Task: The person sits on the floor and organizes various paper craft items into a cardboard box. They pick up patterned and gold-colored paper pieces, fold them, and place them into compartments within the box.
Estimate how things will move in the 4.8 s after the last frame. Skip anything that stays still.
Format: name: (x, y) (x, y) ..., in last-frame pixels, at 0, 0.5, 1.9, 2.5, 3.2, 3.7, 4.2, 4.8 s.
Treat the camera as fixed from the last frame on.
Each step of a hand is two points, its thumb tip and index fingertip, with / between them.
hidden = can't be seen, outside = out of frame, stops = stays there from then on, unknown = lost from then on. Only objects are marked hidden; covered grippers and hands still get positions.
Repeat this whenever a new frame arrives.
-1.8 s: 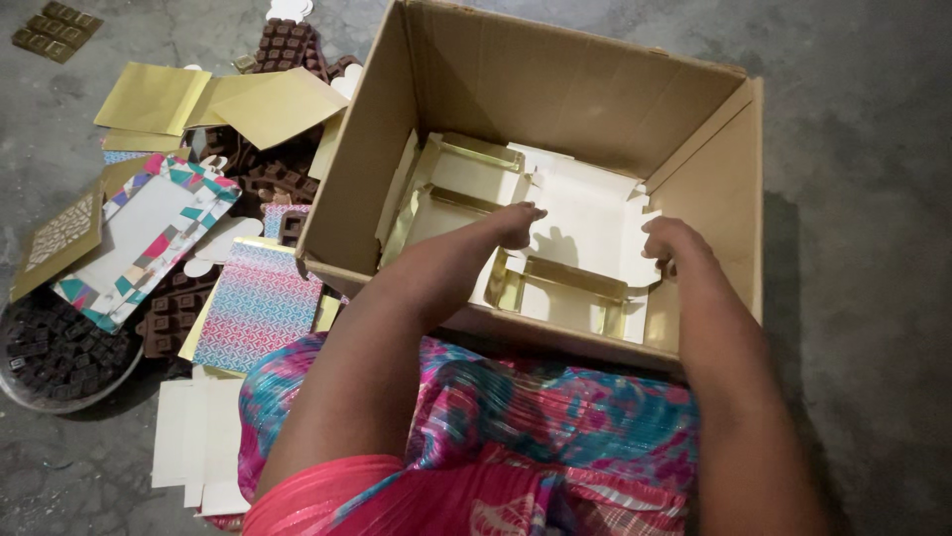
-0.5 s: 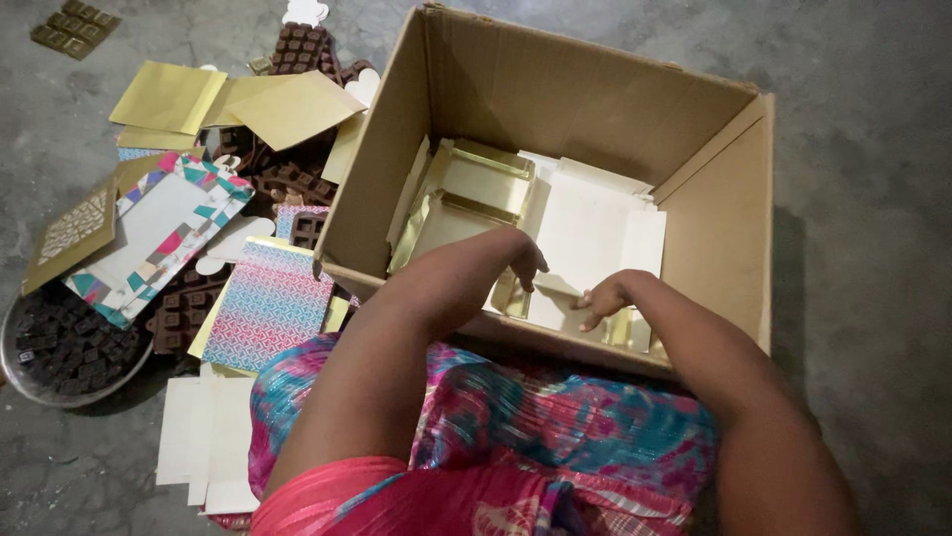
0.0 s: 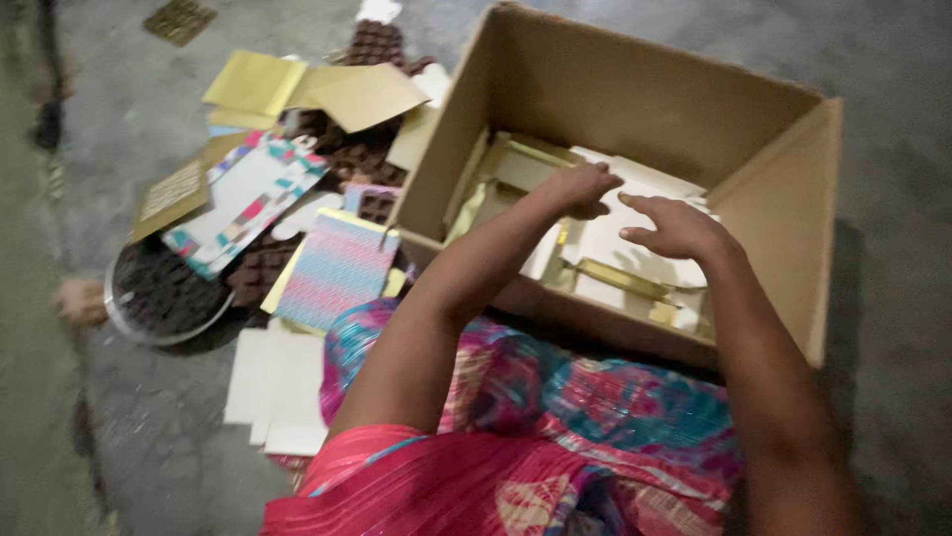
white flattened paper box with gold flaps: (280, 390) (280, 390) (316, 70) (651, 140) (655, 164) (648, 174) (578, 237) (556, 229)
left hand: (605, 215)/(620, 183) (297, 226)/(281, 217) (319, 128)/(321, 103) (584, 108)/(586, 85) (555, 108)/(540, 75) (579, 163)/(566, 124) (522, 195)/(560, 164) (507, 219)/(512, 212)
right hand: (625, 234)/(624, 196) (557, 249)/(569, 219) (589, 230)/(603, 198) (740, 148)/(795, 115) (746, 169)/(756, 151) (730, 166)/(737, 152) (663, 234)/(682, 193) (625, 274)/(607, 243)

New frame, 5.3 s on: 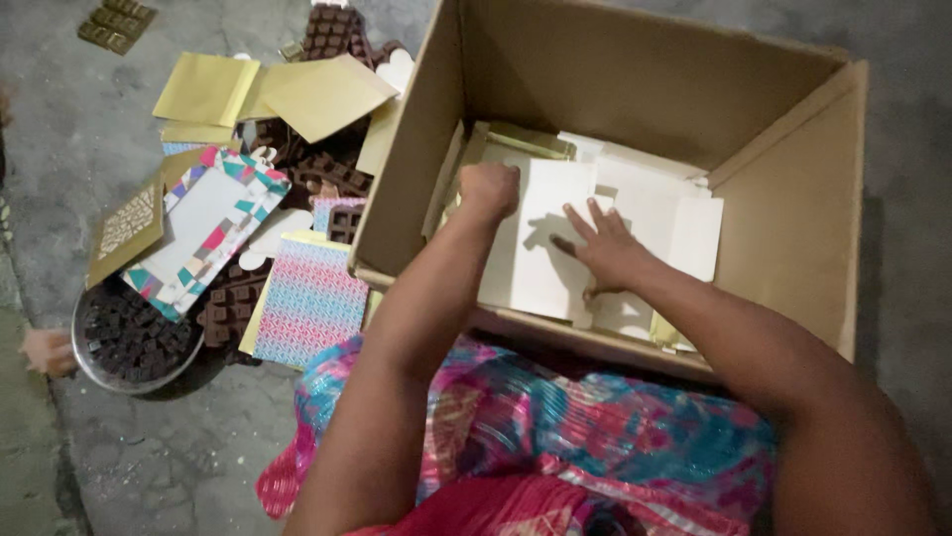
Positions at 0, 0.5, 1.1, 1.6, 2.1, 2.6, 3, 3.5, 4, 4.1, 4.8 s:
left hand: (506, 184)/(510, 180) (521, 172)/(519, 174) (515, 195)/(516, 189) (516, 196)/(514, 192) (517, 198)/(519, 191) (517, 199)/(518, 194) (519, 202)/(523, 195) (522, 199)/(522, 197) (530, 184)/(534, 182) (525, 191)/(527, 189) (494, 198)/(497, 197)
right hand: (592, 304)/(581, 251) (540, 312)/(512, 254) (562, 318)/(523, 256) (555, 311)/(520, 252) (551, 314)/(519, 258) (548, 298)/(523, 250) (590, 303)/(579, 229) (599, 248)/(581, 202) (543, 336)/(530, 294) (545, 334)/(526, 298) (543, 185)/(559, 141)

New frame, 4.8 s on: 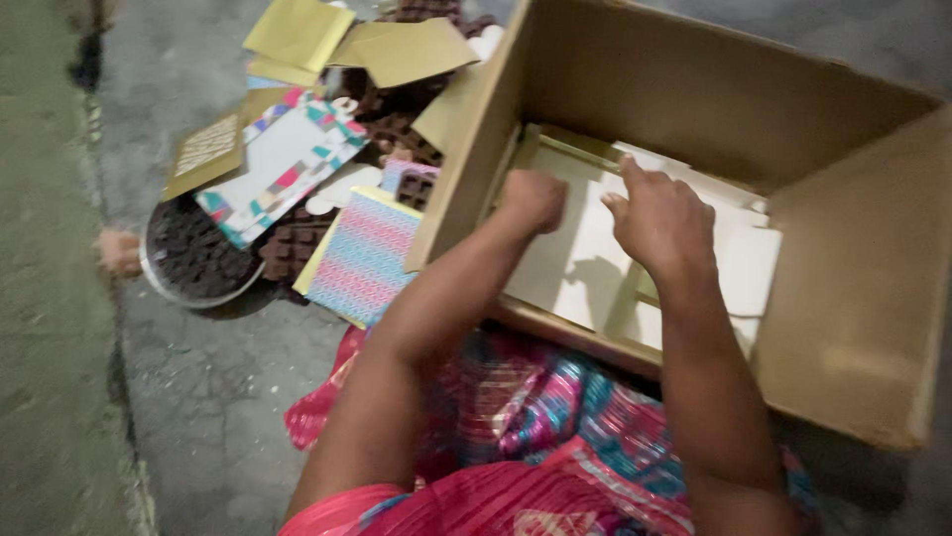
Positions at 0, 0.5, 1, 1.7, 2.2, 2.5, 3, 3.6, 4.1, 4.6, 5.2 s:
pink and blue patterned card: (366, 258) (366, 258) (366, 258) (366, 258) (369, 275) (367, 283) (239, 211) (357, 247) stops
stack of pale gold lattice cards: (309, 271) (309, 271) (309, 271) (309, 271) (330, 245) (337, 246) (237, 228) (325, 279) stops
left hand: (548, 207)/(549, 206) (588, 168)/(585, 137) (338, 183)/(316, 170) (412, 301)/(359, 239) (379, 279)/(325, 238) (354, 276)/(351, 265) (213, 262)/(213, 250) (260, 241)/(232, 257) (236, 227)/(247, 234) (427, 228)/(440, 203) (457, 232)/(462, 200)
right hand: (607, 204)/(630, 163) (611, 226)/(628, 191) (607, 238)/(624, 196) (619, 239)/(643, 197) (624, 243)/(648, 204) (623, 247)/(646, 209) (620, 245)/(643, 208) (628, 245)/(648, 205) (625, 248)/(643, 209) (601, 265)/(617, 226) (612, 264)/(626, 222)

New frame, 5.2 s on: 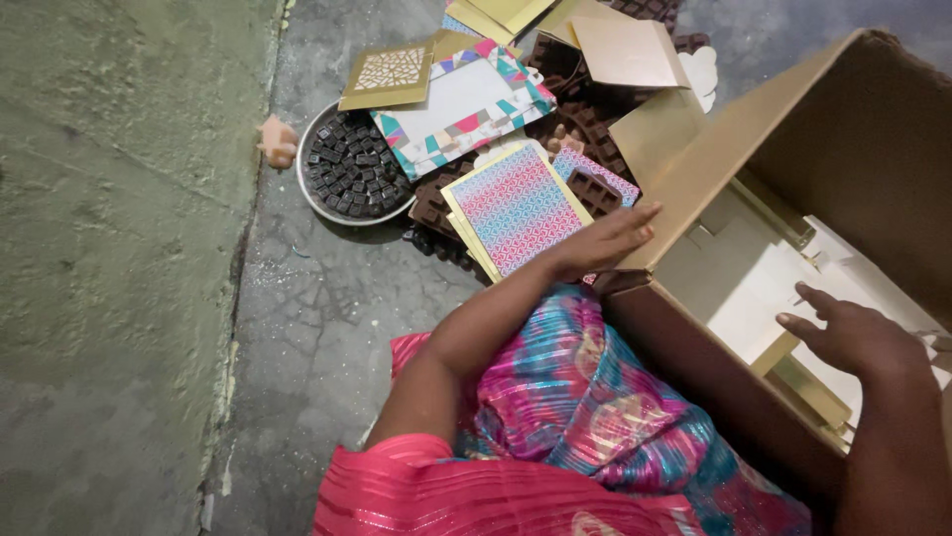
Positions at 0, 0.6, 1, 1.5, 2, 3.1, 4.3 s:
pink and blue patterned card: (515, 208) (515, 208) (520, 205) (501, 151) (484, 179) (498, 190) (488, 199)
stack of pale gold lattice cards: (469, 229) (469, 229) (473, 226) (452, 174) (436, 204) (449, 187) (449, 187)
left hand: (643, 232)/(649, 203) (518, 275)/(487, 269) (530, 266)/(526, 265) (489, 218)/(490, 213) (469, 253)/(427, 236) (468, 240)/(474, 220) (445, 239)/(451, 231)

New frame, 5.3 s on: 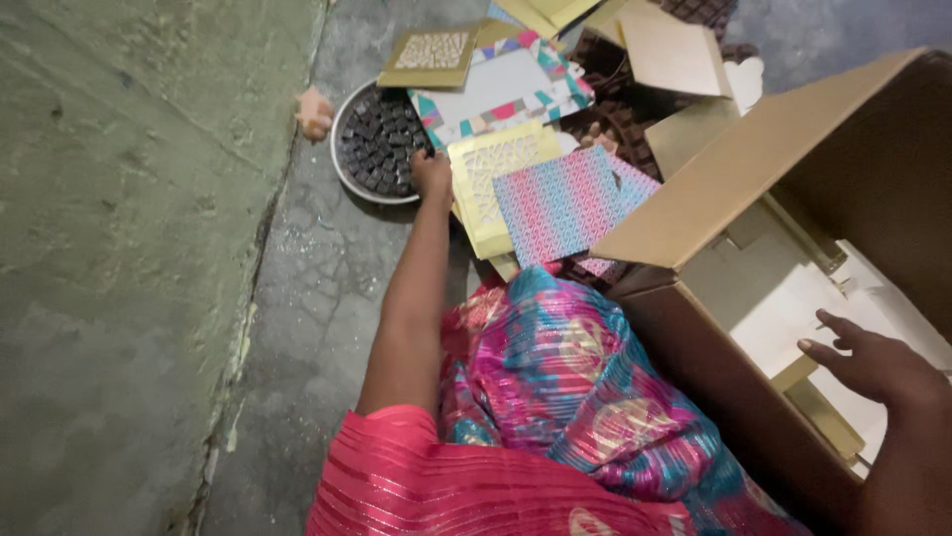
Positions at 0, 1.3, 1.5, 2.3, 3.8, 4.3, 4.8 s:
multicolored geometric paper sheet: (501, 86) outside outside (863, 272) (825, 274) (829, 283) (819, 276)
left hand: (442, 148)/(436, 150) outside (933, 206)/outside (777, 180)/(775, 158) (735, 208)/(734, 191) (709, 243)/(707, 242) (711, 239)/(719, 228)
right hand: (803, 344)/(828, 313) outside outside (936, 352)/(927, 352) (874, 361)/(873, 361) (866, 356)/(864, 359) (846, 354)/(871, 334)

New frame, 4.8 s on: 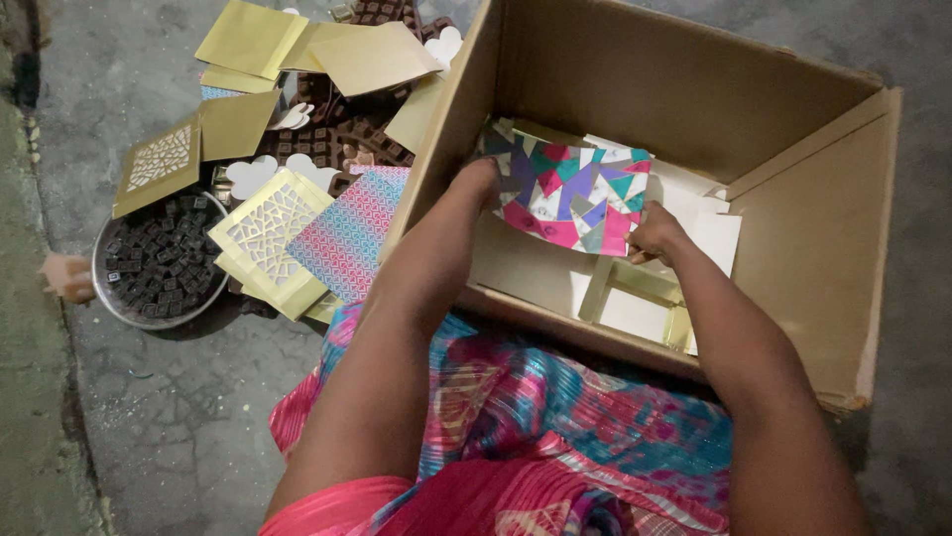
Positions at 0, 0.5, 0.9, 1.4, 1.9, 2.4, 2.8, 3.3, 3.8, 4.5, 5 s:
multicolored geometric paper sheet: (565, 189) (562, 169) (564, 160) (560, 165) (560, 164) (560, 166) (561, 169) (568, 194) stops
left hand: (496, 194)/(498, 181) (491, 170)/(493, 164) (494, 174)/(492, 164) (490, 197)/(491, 179) (492, 212)/(493, 196) (496, 216)/(496, 197) (498, 216)/(498, 194) (532, 190)/(535, 150) (556, 174)/(551, 126) (335, 160)/(301, 128) (287, 288)/(256, 302)
right hand: (627, 235)/(638, 208) (625, 213)/(619, 198) (623, 214)/(622, 188) (611, 227)/(611, 199) (610, 229)/(609, 200) (602, 243)/(606, 205) (607, 247)/(612, 206) (615, 247)/(612, 214) (556, 255)/(571, 225) (549, 274)/(563, 241) (548, 282)/(560, 247)

